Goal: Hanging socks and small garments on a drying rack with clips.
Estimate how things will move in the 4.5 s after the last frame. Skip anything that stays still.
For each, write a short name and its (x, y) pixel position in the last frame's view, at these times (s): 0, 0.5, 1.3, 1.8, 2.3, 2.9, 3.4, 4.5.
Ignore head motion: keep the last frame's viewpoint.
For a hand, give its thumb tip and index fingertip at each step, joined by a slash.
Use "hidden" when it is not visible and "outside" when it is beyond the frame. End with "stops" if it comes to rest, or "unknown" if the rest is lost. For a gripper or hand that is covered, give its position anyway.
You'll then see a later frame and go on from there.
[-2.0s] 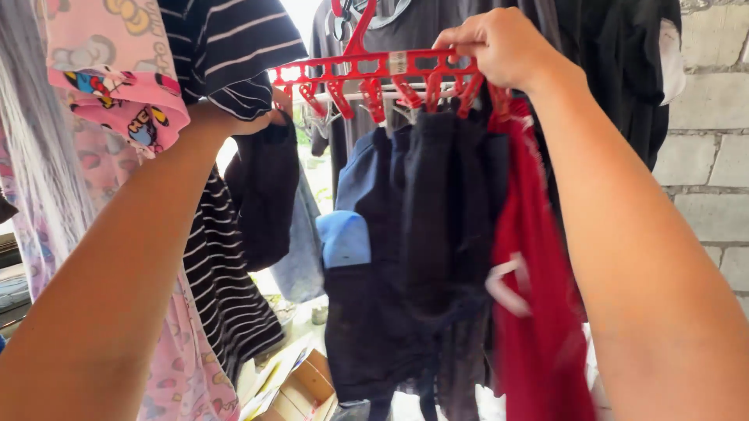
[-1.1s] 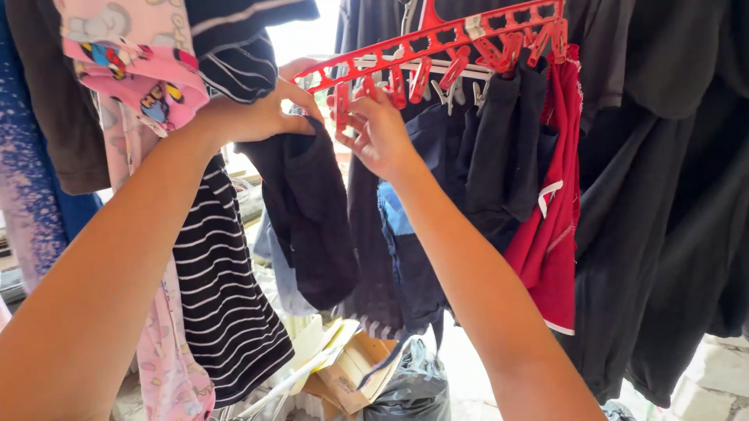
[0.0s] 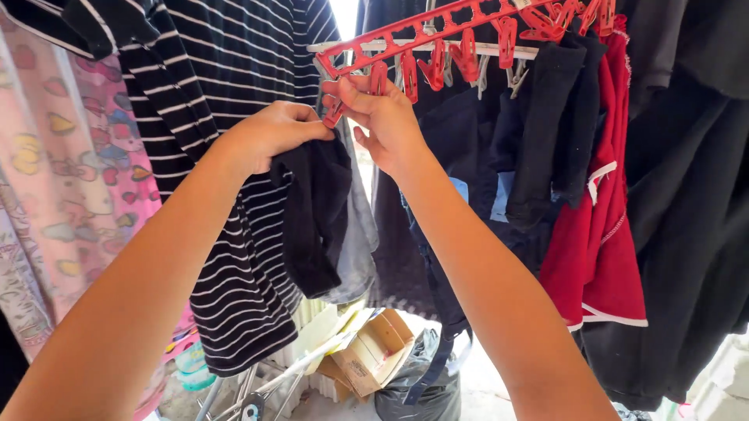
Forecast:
red plastic clip hanger: (451, 28) (449, 37) (433, 41) (438, 48) (441, 48) (456, 76) stops
black ankle sock: (328, 199) (365, 215) (359, 204) (352, 212) (345, 217) (360, 195) (285, 105) (285, 105)
black ankle sock with logo: (302, 234) (314, 224) (336, 237) (317, 240) (306, 231) (318, 217) (326, 210) (374, 228)
left hand: (330, 135)/(321, 138) (324, 128)/(336, 139) (365, 134)/(331, 116) (336, 155)/(332, 139) (329, 132)/(324, 134) (319, 115)/(295, 107) (288, 146)/(281, 132) (347, 167)/(349, 174)
right hand: (343, 81)/(341, 80) (347, 91)/(339, 90) (337, 94)/(336, 91) (341, 112)/(338, 105) (347, 99)/(343, 95) (342, 118)/(369, 107) (347, 227)/(340, 212) (360, 167)/(375, 163)

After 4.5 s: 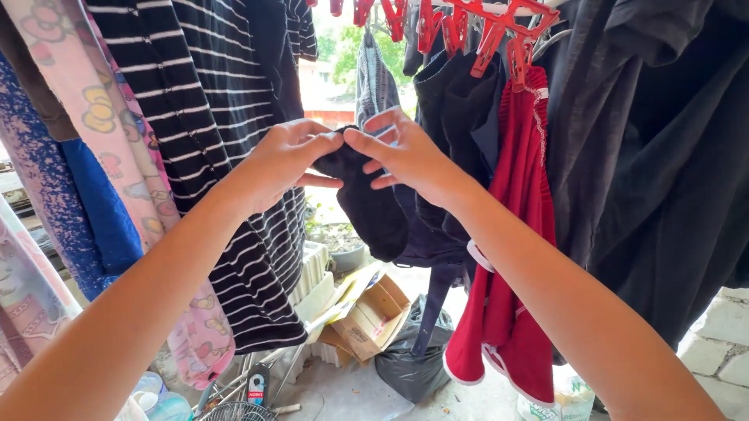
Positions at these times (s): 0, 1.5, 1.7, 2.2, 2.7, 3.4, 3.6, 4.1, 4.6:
red plastic clip hanger: (451, 19) (451, 19) (451, 19) (451, 19) (451, 19) (451, 19) (451, 19) outside outside
black ankle sock with logo: (369, 199) (333, 197) (321, 192) (291, 181) (341, 219) (347, 224) (344, 216) (300, 118) (314, 113)
left hand: (338, 135)/(341, 143) (321, 138)/(320, 145) (307, 139)/(308, 147) (285, 138)/(281, 136) (321, 164)/(322, 144) (331, 172)/(327, 150) (333, 157)/(332, 153) (298, 62)/(296, 49) (307, 58)/(304, 43)
right hand: (351, 134)/(368, 130) (343, 143)/(344, 145) (372, 177)/(368, 182) (401, 270)/(408, 271) (332, 143)/(350, 136) (349, 163)/(347, 150) (344, 165)/(347, 157) outside/(346, 10) (363, 6)/outside

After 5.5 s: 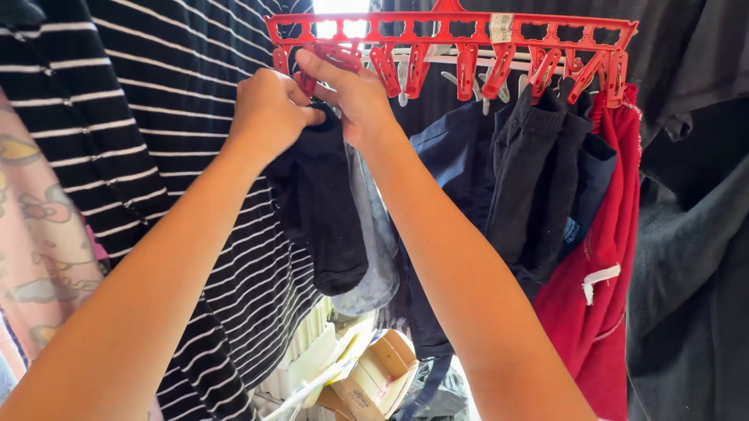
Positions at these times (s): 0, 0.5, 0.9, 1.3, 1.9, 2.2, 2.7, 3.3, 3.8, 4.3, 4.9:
red plastic clip hanger: (451, 33) (447, 35) (448, 44) (455, 55) (570, 139) (570, 139) hidden hidden hidden hidden hidden
black ankle sock with logo: (328, 201) (334, 193) (317, 210) (328, 206) (306, 198) (240, 250) (315, 274) hidden hidden hidden hidden
left hand: (321, 119)/(301, 108) (323, 113)/(306, 110) (305, 103)/(307, 109) (309, 97)/(313, 98) (297, 195)/(304, 203) (199, 289)/(223, 294) outside unknown
right hand: (304, 58)/(307, 49) (318, 58)/(319, 48) (321, 70)/(324, 64) (324, 88)/(321, 111) (301, 198)/(322, 123) (222, 348)/(204, 286) unknown

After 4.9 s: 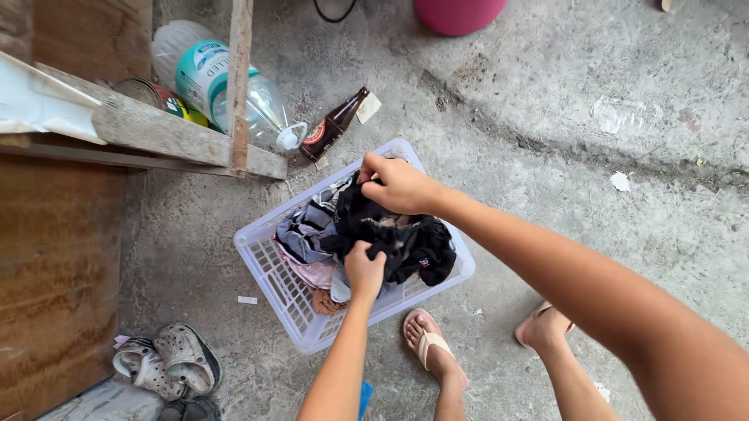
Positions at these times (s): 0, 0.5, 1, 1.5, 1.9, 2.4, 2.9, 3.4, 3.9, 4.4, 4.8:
black sock: (357, 205) (387, 224) (369, 220) (356, 216) (366, 211) (405, 178) outside hidden hidden hidden hidden
black sock: hidden (418, 253) (427, 245) (411, 237) (406, 232) (387, 335) (571, 113) outside hidden hidden hidden
left hand: (385, 253)/(374, 247) (357, 278)/(352, 253) (373, 238)/(364, 232) (365, 239)/(356, 221) (332, 228)/(326, 227) (389, 241)/(387, 223) outside unknown
right hand: (367, 188)/(366, 178) (365, 195)/(368, 187) (333, 200)/(339, 177) (332, 198)/(340, 170) (347, 178)/(357, 157) (437, 97)/(445, 96) unknown

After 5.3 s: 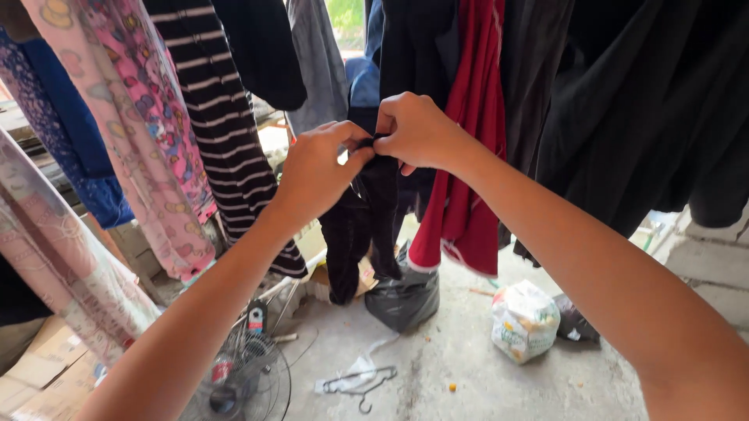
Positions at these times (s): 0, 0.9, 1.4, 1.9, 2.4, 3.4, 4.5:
black sock: (380, 210) outside (305, 18) (323, 18) (324, 10) outside outside
black sock: (344, 246) (272, 100) (300, 111) (322, 123) (306, 120) (309, 81) (351, 126)
left hand: (371, 156)/(365, 141) outside outside outside outside (276, 24)/(271, 26) (327, 85)/(325, 63)
right hand: (381, 144)/(386, 138) outside outside outside outside (339, 99)/(327, 90) (337, 67)/(331, 76)

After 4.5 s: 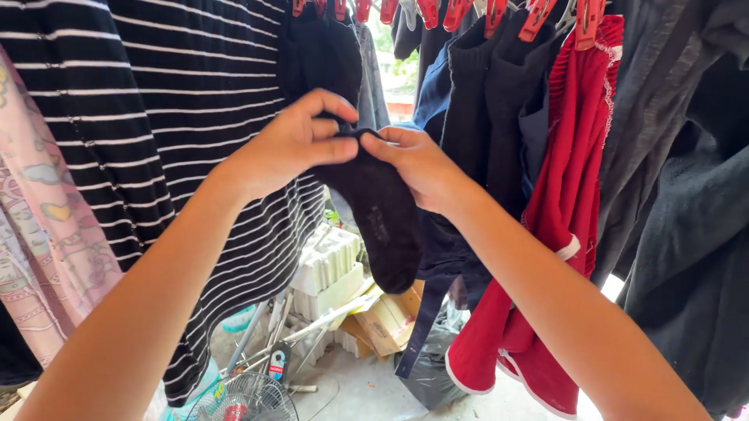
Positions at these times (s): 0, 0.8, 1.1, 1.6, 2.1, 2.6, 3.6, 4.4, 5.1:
red plastic clip hanger: (456, 12) (456, 12) (456, 12) (456, 12) outside outside outside outside hidden
black sock: (380, 208) (353, 184) (349, 188) (374, 167) (303, 125) (369, 118) (360, 107) (340, 115) (322, 97)
left hand: (352, 160)/(353, 131) (328, 140)/(330, 54) (343, 135)/(341, 121) (357, 111)/(349, 93) (349, 36)/(332, 32) (359, 31)/(366, 36) (351, 72)/(362, 60) (316, 120)/(317, 130) (312, 160)/(317, 164)
right hand: (367, 138)/(360, 146) (369, 143)/(384, 131) (353, 122)/(367, 117) (374, 94)/(386, 82) outside outside (372, 67)/(372, 67) (353, 105)/(371, 109) (333, 156)/(356, 165)

